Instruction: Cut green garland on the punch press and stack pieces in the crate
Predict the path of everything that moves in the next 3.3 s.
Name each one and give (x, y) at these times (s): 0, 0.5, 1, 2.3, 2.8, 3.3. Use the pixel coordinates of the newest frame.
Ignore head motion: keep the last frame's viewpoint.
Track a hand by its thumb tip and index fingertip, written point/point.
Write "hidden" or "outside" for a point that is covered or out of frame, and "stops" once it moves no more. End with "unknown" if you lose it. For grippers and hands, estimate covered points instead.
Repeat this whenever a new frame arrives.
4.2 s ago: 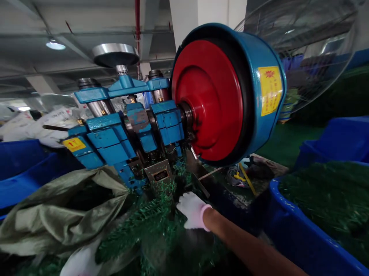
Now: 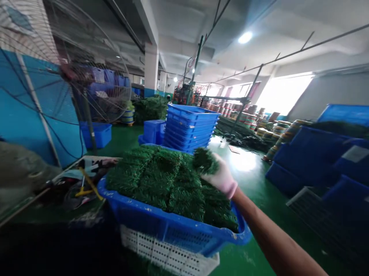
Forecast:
bunch of short green garland pieces: (205, 161) (211, 170) hidden hidden hidden hidden
right hand: (195, 175)/(196, 156) (204, 182)/(201, 168) unknown

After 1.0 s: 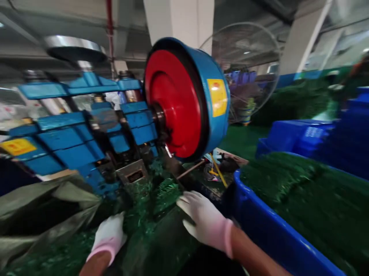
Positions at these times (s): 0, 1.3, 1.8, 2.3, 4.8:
long green garland bundle: hidden (78, 254) (75, 254) (58, 264) hidden
right hand: (189, 223)/(178, 207) (168, 230)/(160, 211) (164, 224)/(152, 197) (167, 235)/(152, 201) outside

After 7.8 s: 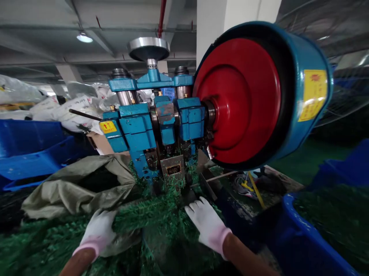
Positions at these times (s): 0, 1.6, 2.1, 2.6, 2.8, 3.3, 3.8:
long green garland bundle: (110, 221) (106, 226) (113, 220) (123, 215) (132, 211) (137, 210) (140, 209)
right hand: (193, 237)/(184, 204) (190, 233)/(183, 198) (189, 232)/(184, 198) (192, 232)/(185, 198) (191, 232)/(185, 198) (191, 229)/(186, 200) (188, 225)/(180, 186)

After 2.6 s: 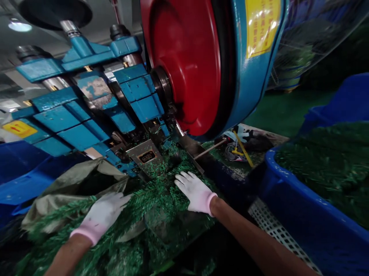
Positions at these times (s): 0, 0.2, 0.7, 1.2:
long green garland bundle: (112, 215) (121, 209) (126, 206) (130, 204)
left hand: (118, 205)/(127, 200) (134, 198)/(141, 194) (145, 191)/(148, 191) (150, 183)/(153, 183)
right hand: (185, 208)/(174, 181) (184, 208)/(173, 181) (184, 206)/(174, 183) (181, 204)/(167, 172)

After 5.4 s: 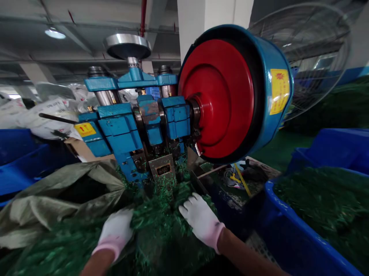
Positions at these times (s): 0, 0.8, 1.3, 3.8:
long green garland bundle: (110, 230) (124, 232) (127, 222) hidden
bunch of short green garland pieces: (187, 195) (184, 203) (188, 192) hidden
left hand: (130, 223)/(138, 213) (155, 213)/(158, 204) (152, 216)/(154, 202) (143, 227)/(144, 198)
right hand: (188, 226)/(179, 207) (192, 235)/(185, 224) (183, 230)/(179, 218) (203, 215)/(195, 199)

